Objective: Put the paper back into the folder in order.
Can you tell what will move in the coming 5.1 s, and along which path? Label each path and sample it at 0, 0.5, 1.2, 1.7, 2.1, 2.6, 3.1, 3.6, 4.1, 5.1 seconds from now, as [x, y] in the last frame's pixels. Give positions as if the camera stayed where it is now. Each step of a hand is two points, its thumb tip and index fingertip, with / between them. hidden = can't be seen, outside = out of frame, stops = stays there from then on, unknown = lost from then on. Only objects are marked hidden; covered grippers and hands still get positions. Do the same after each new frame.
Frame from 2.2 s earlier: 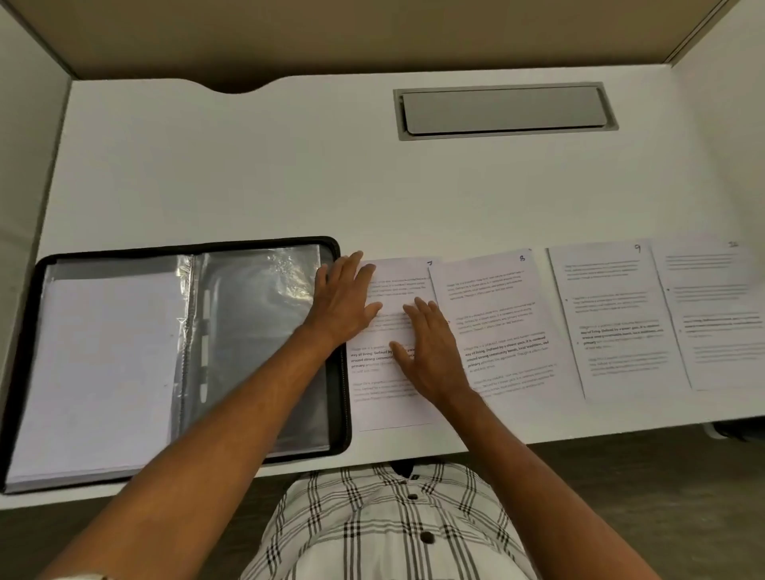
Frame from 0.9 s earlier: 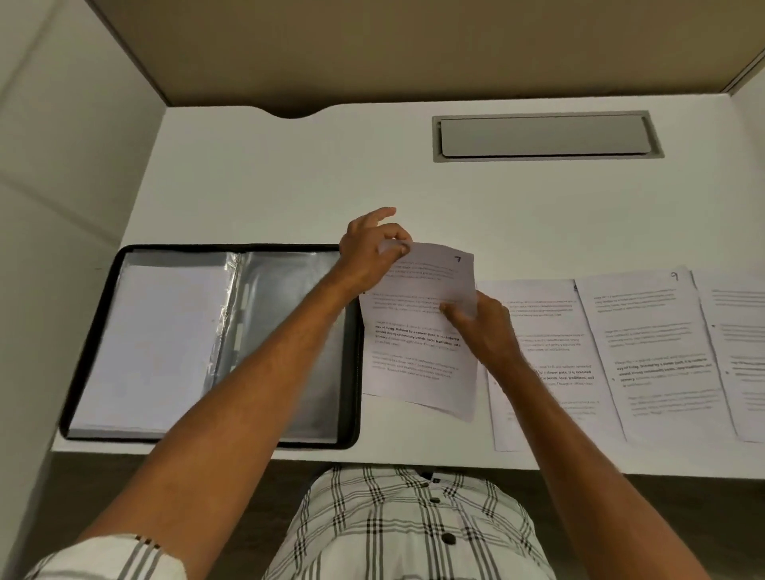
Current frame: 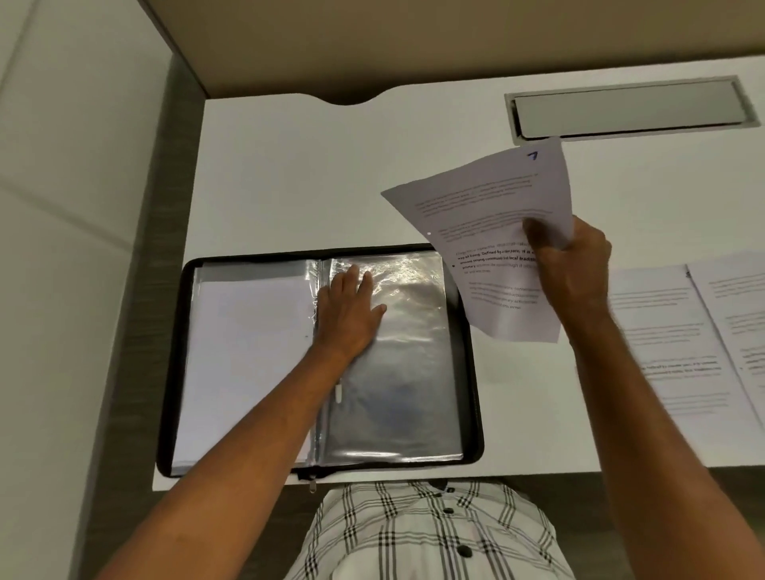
printed sheet numbered 7: [496, 239] [481, 204] [489, 207] [465, 157] [418, 175] [408, 195] [403, 195] [403, 193] [393, 207] [381, 264]
left hand: [381, 306]/[365, 275] [382, 309]/[363, 274] [365, 266]/[369, 262] [362, 253]/[369, 262] [363, 250]/[367, 261] [363, 252]/[365, 257] [324, 266]/[335, 261] [320, 240]/[327, 237] [330, 246]/[328, 250] [328, 231]/[326, 242]
right hand: [531, 215]/[532, 230] [506, 218]/[507, 214] [482, 250]/[486, 242] [452, 212]/[456, 209] [431, 222]/[435, 213] [429, 227]/[427, 219] [429, 224]/[427, 215] [431, 225]/[428, 216] [424, 221]/[422, 217] [413, 242]/[415, 243]

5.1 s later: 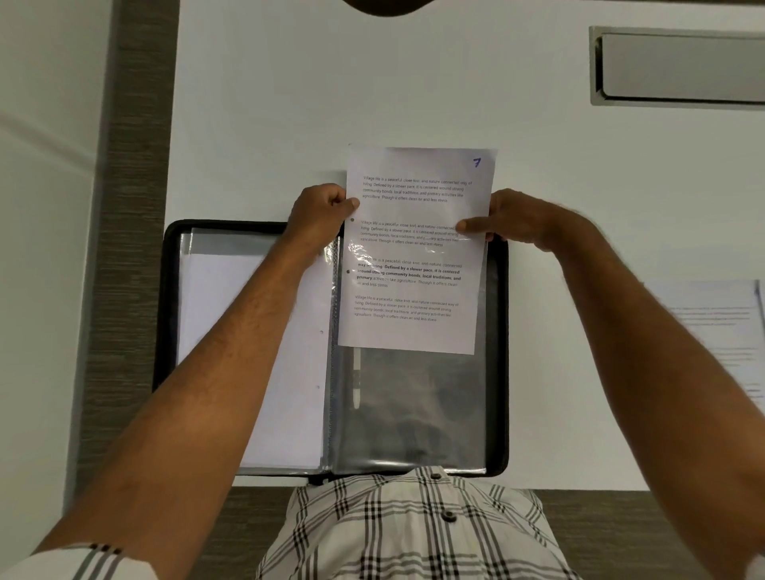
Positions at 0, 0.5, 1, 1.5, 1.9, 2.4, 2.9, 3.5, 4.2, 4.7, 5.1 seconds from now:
printed sheet numbered 7: [416, 251] [418, 276] [417, 296] [413, 311] [414, 334] [413, 344] [412, 349] [409, 347] [318, 363] [283, 350] [273, 343]
clear plastic sleeve: [411, 356] [411, 356] [411, 356] [411, 356] [411, 356] [411, 354] [411, 355] [413, 363] [315, 385] [278, 357] [270, 345]
left hand: [353, 201]/[348, 214] [357, 205]/[355, 205] [350, 218]/[351, 215] [349, 222]/[368, 213] [372, 237]/[366, 235] [380, 257]/[369, 248] [378, 254]/[365, 255] [384, 361]/[367, 322] [272, 405]/[311, 386] [187, 366]/[208, 359] [246, 385]/[225, 351]
right hand: [459, 228]/[459, 229] [463, 208]/[459, 210] [456, 208]/[456, 213] [453, 221]/[438, 212] [451, 237]/[442, 238] [449, 277]/[462, 269] [464, 275]/[477, 241] [467, 377]/[456, 371] [310, 452]/[280, 450] [241, 437]/[234, 418] [289, 415]/[277, 400]

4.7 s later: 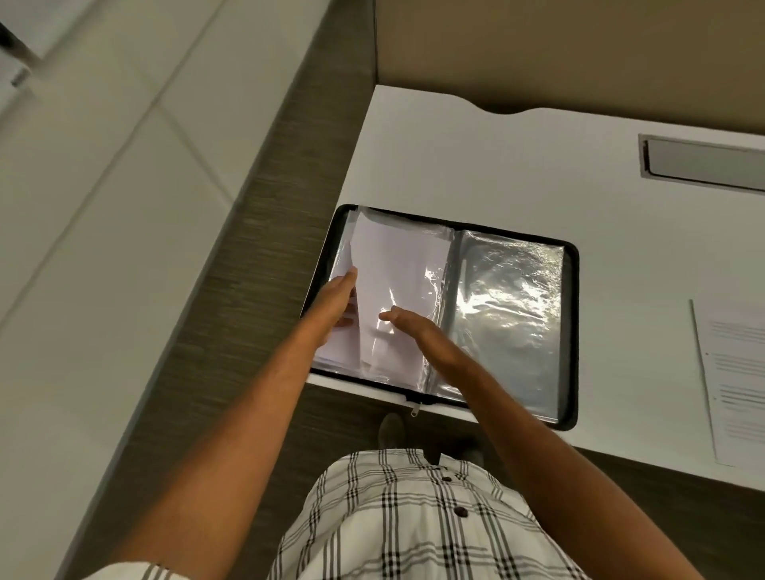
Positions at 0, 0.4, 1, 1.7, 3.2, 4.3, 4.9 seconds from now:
printed sheet numbered 7: [398, 301] [386, 300] [372, 303] stops
printed sheet numbered 8: [734, 385] [734, 385] [734, 385] [735, 383] [528, 279] [613, 207] [604, 173]
clear plastic sleeve: [399, 299] [386, 299] [372, 301] stops
left hand: [357, 271]/[358, 283] [376, 311]/[366, 285] [614, 337]/[613, 309] [737, 354]/[713, 333] [486, 238]/[485, 226] [478, 250]/[483, 249] [498, 232]/[502, 238]
right hand: [391, 316]/[378, 315] [415, 323]/[405, 315] [670, 350]/[670, 336] [751, 383]/[761, 364] [576, 271]/[574, 268] [602, 236]/[610, 232] [590, 209]/[596, 206]

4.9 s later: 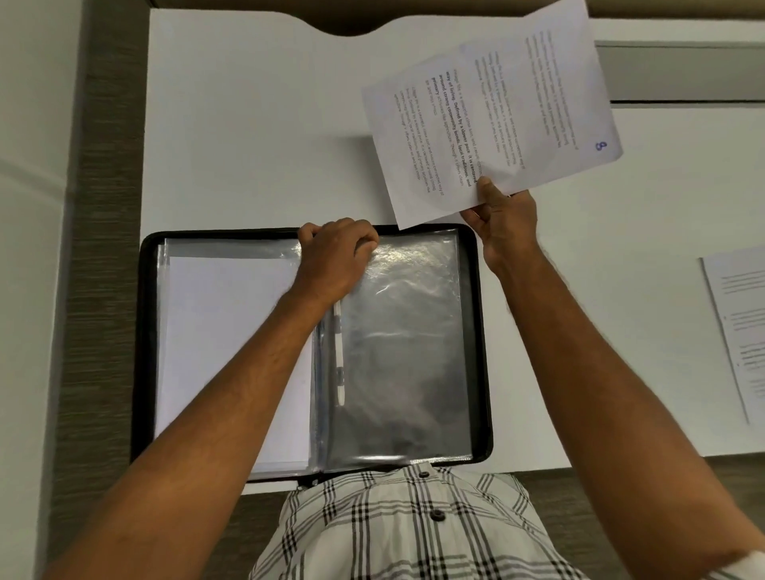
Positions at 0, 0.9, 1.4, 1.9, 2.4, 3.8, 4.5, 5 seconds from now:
printed sheet numbered 8: [493, 120] [423, 158] [425, 174] [423, 171] [423, 176] [384, 225] [387, 266] [389, 287]
left hand: [368, 241]/[375, 247] [371, 238]/[373, 242] [353, 240]/[348, 240] [329, 215]/[329, 215] [329, 219]/[324, 221] [327, 202]/[320, 218] [329, 206]/[325, 204] [329, 226]/[330, 219]
right hand: [477, 185]/[486, 174] [443, 205]/[445, 190] [451, 211]/[446, 197] [452, 206]/[447, 194] [456, 207]/[450, 192] [429, 202]/[423, 205] [434, 210]/[428, 200] [430, 209]/[419, 199]

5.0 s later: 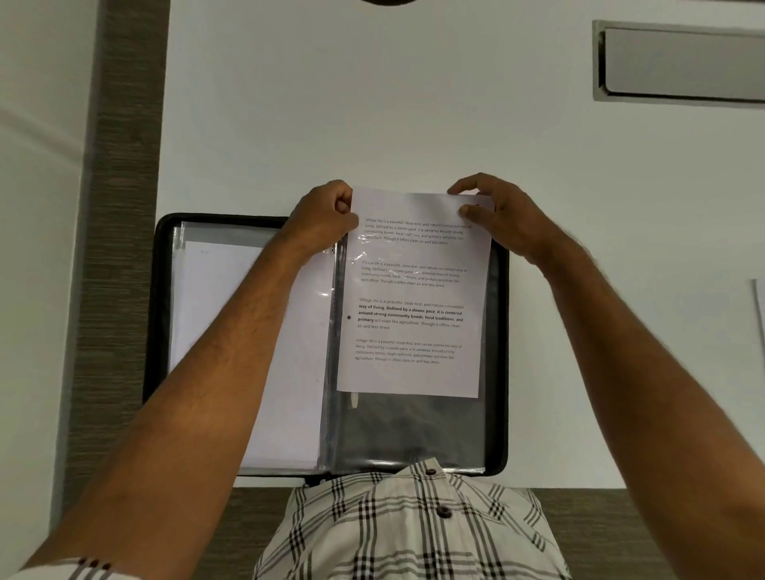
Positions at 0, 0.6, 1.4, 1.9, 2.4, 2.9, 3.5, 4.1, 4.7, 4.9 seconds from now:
printed sheet numbered 8: [415, 293] [414, 315] [411, 343] [408, 355] [408, 343] [408, 331] [289, 344] [266, 336] [247, 332] [247, 332]
clear plastic sleeve: [411, 352] [411, 352] [411, 353] [408, 352] [411, 350] [413, 350] [286, 357] [266, 339] [248, 328] [248, 328]
left hand: [354, 219]/[355, 211] [359, 214]/[369, 211] [377, 247]/[369, 242] [380, 250]/[364, 250] [366, 327]/[353, 289] [376, 407]/[355, 374] [204, 423]/[258, 398] [232, 402]/[213, 366] [502, 394]/[501, 350] [635, 405]/[630, 361]
right hand: [464, 208]/[453, 196] [466, 219]/[449, 216] [449, 260]/[451, 251] [447, 263]/[460, 269] [475, 317]/[493, 291] [479, 397]/[458, 393] [280, 459]/[253, 460] [269, 436]/[256, 426] [563, 402]/[559, 387] [697, 414]/[696, 395]

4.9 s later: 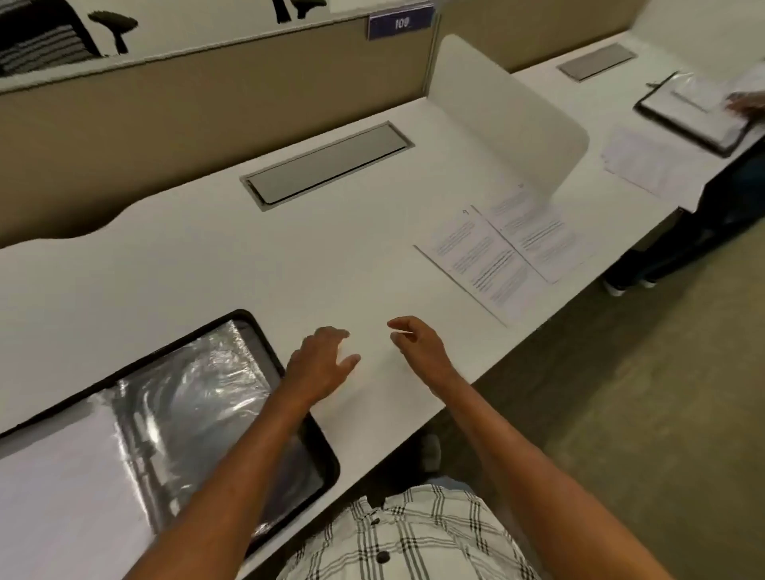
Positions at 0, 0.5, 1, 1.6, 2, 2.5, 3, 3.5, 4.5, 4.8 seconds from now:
printed sheet numbered 9: [482, 265] [482, 265] [467, 271] [429, 291] [389, 305] [289, 343] [252, 332] [259, 309] [209, 234] [197, 240]
left hand: [365, 353]/[354, 330] [482, 288]/[461, 262] [472, 275]/[448, 257] [410, 284]/[408, 274] [358, 303]/[361, 297] [233, 356]/[236, 345] [155, 390]/[140, 371] [176, 406]/[162, 388] [144, 368]/[151, 370] [141, 361]/[153, 366]
right hand: [400, 332]/[394, 322] [492, 277]/[498, 258] [484, 280]/[488, 262] [459, 288]/[458, 270] [424, 274]/[428, 260] [315, 321]/[308, 318] [260, 321]/[262, 313] [255, 328]/[262, 312] [200, 278]/[209, 268] [187, 280]/[198, 269]

